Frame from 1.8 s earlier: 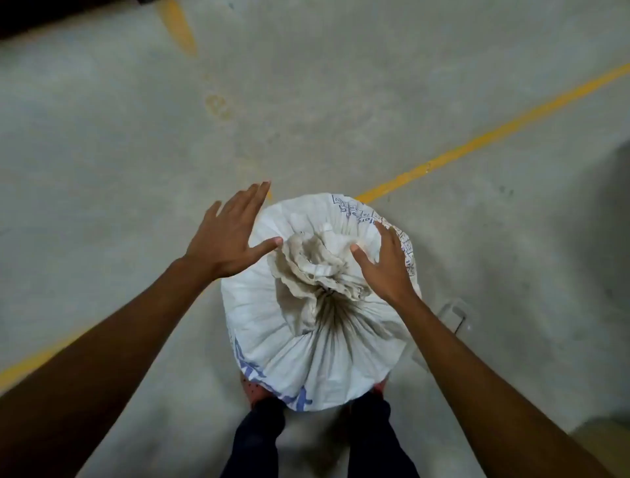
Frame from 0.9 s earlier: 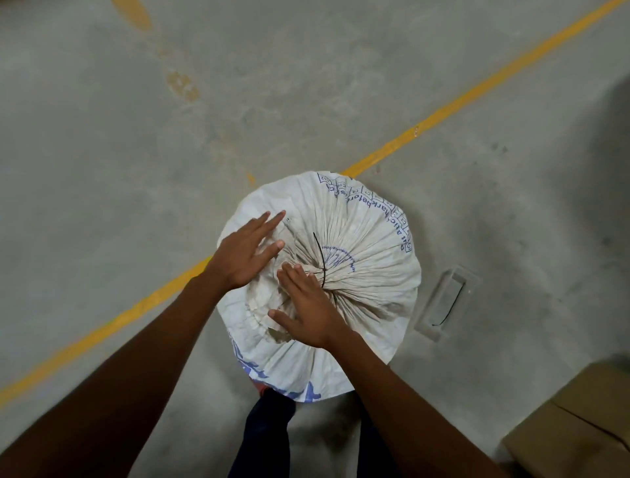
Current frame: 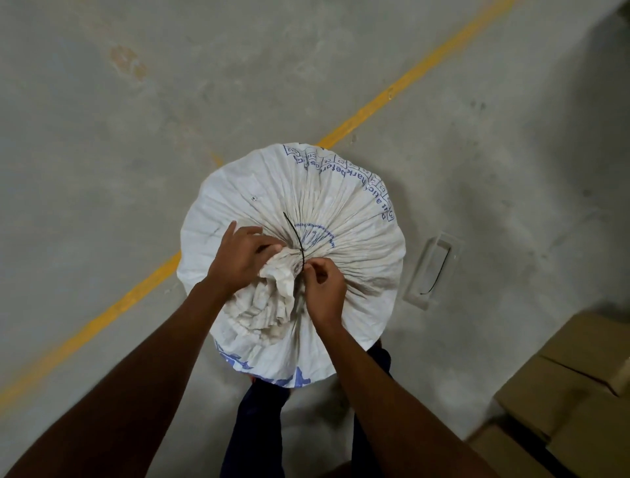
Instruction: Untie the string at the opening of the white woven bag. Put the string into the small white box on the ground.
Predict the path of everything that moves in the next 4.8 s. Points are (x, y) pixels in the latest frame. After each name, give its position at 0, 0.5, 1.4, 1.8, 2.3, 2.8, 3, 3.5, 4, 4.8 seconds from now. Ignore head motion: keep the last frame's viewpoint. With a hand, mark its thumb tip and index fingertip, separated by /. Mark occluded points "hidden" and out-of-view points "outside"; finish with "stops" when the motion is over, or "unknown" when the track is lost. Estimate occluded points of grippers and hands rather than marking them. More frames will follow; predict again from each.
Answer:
white woven bag: (292, 264) (295, 263) (300, 263) (301, 261) (304, 259) (301, 257) (305, 257) (235, 252) stops
black tie string: (301, 251) (305, 255) (320, 282) (319, 273) (319, 267) (322, 243) (328, 240) (358, 225) (473, 246) (435, 262)
left hand: (277, 244)/(282, 246) (300, 253)/(300, 251) (304, 262)/(303, 259) (305, 253)/(302, 253) (316, 248)/(312, 233) (318, 247)/(318, 234) (314, 245)/(315, 238) (348, 235)/(349, 222) (473, 249)/(469, 232) (433, 262)/(440, 250)
right hand: (309, 267)/(306, 265) (309, 270)/(307, 267) (334, 289)/(335, 291) (358, 263)/(351, 271) (330, 246)/(328, 239) (345, 234)/(342, 233) (365, 236)/(368, 234) (368, 248)/(366, 252) (486, 263)/(481, 267) (442, 278)/(442, 278)

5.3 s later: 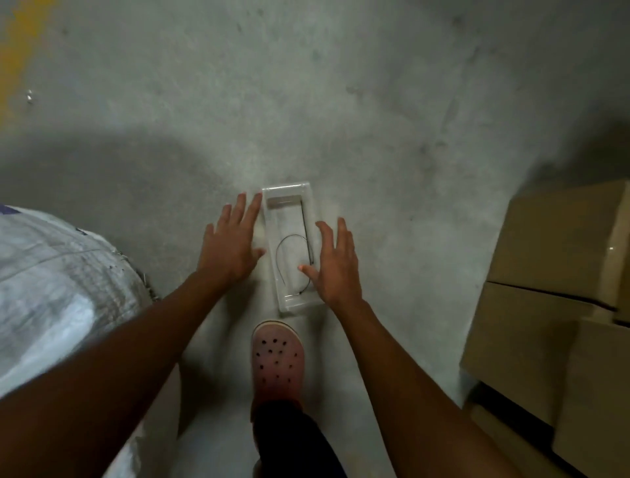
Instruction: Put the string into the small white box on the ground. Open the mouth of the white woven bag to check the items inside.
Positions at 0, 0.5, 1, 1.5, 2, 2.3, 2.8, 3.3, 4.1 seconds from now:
left hand: (264, 247)/(255, 189) outside unknown
right hand: (301, 267)/(320, 224) outside unknown

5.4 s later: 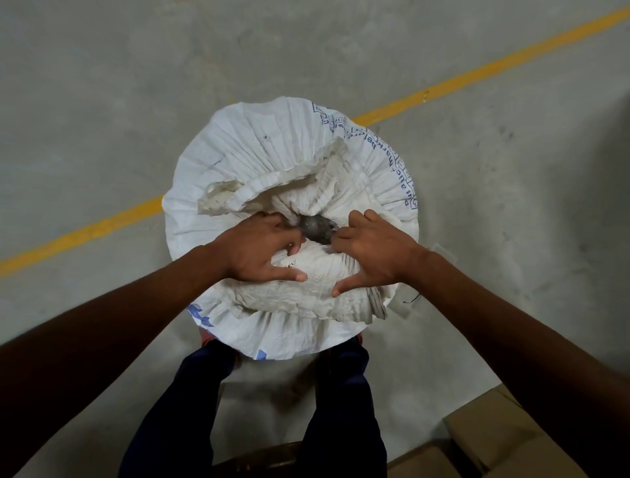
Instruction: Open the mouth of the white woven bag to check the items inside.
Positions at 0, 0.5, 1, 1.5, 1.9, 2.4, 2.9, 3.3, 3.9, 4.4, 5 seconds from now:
white woven bag: (292, 229) (295, 229) (298, 231) (293, 233) (296, 230) (297, 229) (299, 229) (296, 226) (296, 224) (298, 216) (289, 222)
left hand: (304, 277)/(289, 253) (305, 294)/(294, 258) (307, 295)/(306, 252) (309, 298)/(308, 279) (288, 300)/(272, 289) (288, 317)/(266, 302) (292, 259)/(277, 206) (269, 213)/(223, 152) (297, 196)/(288, 159) (278, 185)/(257, 131) (265, 295)/(257, 277)
right hand: (332, 292)/(340, 249) (344, 298)/(353, 256) (337, 298)/(335, 251) (332, 304)/(338, 274) (334, 313)/(328, 287) (334, 311)/(332, 297) (328, 262)/(331, 226) (351, 216)/(378, 160) (355, 200)/(372, 144) (347, 196)/(375, 127) (336, 299)/(332, 272)

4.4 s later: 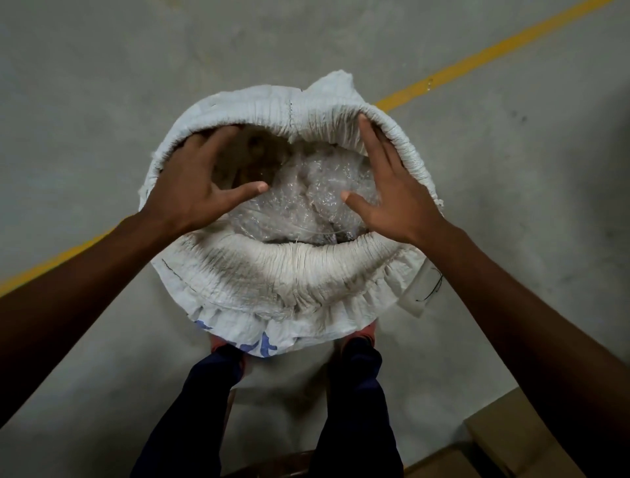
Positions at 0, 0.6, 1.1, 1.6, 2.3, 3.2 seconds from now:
left hand: (265, 185)/(242, 130) (261, 302)/(254, 283) (273, 332)/(285, 318) (268, 347)/(279, 337) (269, 182)/(251, 128) (267, 218)/(275, 162)
right hand: (341, 192)/(367, 116) (337, 303)/(333, 274) (351, 335)/(331, 314) (354, 346)/(349, 327) (346, 184)/(349, 126) (322, 192)/(328, 124)

